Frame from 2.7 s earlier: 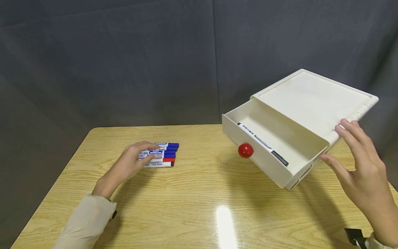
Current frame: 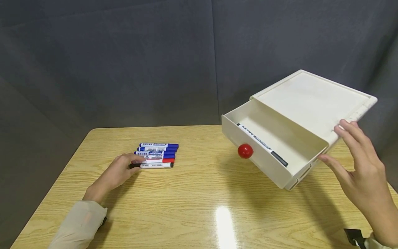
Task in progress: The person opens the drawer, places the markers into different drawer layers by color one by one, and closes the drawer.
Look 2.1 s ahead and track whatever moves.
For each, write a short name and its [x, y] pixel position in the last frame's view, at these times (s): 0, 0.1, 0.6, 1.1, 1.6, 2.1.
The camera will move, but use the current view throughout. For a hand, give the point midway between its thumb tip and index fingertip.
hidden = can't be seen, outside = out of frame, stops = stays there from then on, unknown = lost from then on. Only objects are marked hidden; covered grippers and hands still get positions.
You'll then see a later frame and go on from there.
white marker with black cap: [151, 165] [151, 166] [151, 167] [151, 166] [155, 164] [161, 159]
left hand: [148, 163] [148, 163] [148, 166] [148, 164] [150, 161] [155, 156]

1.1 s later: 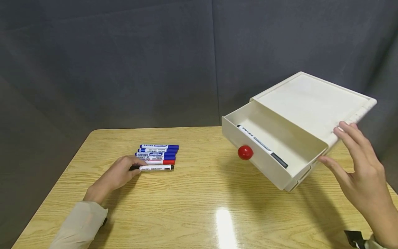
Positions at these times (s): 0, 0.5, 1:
white marker with black cap: [152, 167] [155, 165] [162, 160]
left hand: [148, 166] [150, 162] [156, 158]

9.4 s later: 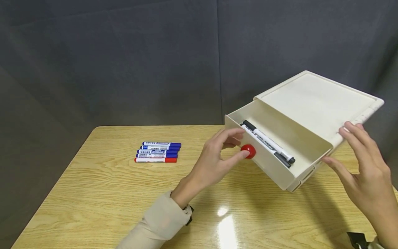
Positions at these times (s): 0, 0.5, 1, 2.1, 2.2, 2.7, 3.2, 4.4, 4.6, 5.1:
white top drawer with red knob: [275, 145] [275, 145] [278, 142] [288, 130] stops
white middle drawer with red knob: hidden hidden [282, 151] [282, 151] [282, 151] [282, 151] [282, 151] [279, 150] [277, 152] [272, 154]
left hand: [245, 142] [249, 150] [255, 147] [276, 131] [277, 131] [279, 130] [274, 132] [269, 149] [267, 151] [259, 156]

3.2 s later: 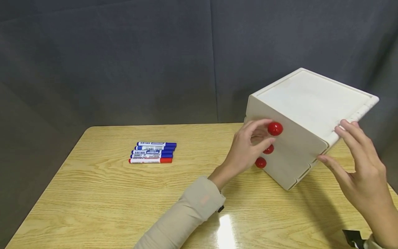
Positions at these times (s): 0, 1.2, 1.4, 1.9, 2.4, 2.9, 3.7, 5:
white middle drawer with red knob: [278, 150] [275, 149] [273, 150] [269, 153] [265, 157] [262, 160] [258, 163] [257, 164]
left hand: [270, 130] [265, 148] [263, 150] [255, 155] [246, 162] [240, 167] [231, 172] [219, 168]

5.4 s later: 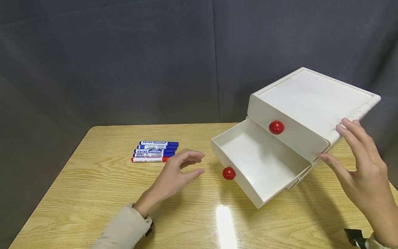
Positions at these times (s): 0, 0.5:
left hand: [204, 162] [187, 157]

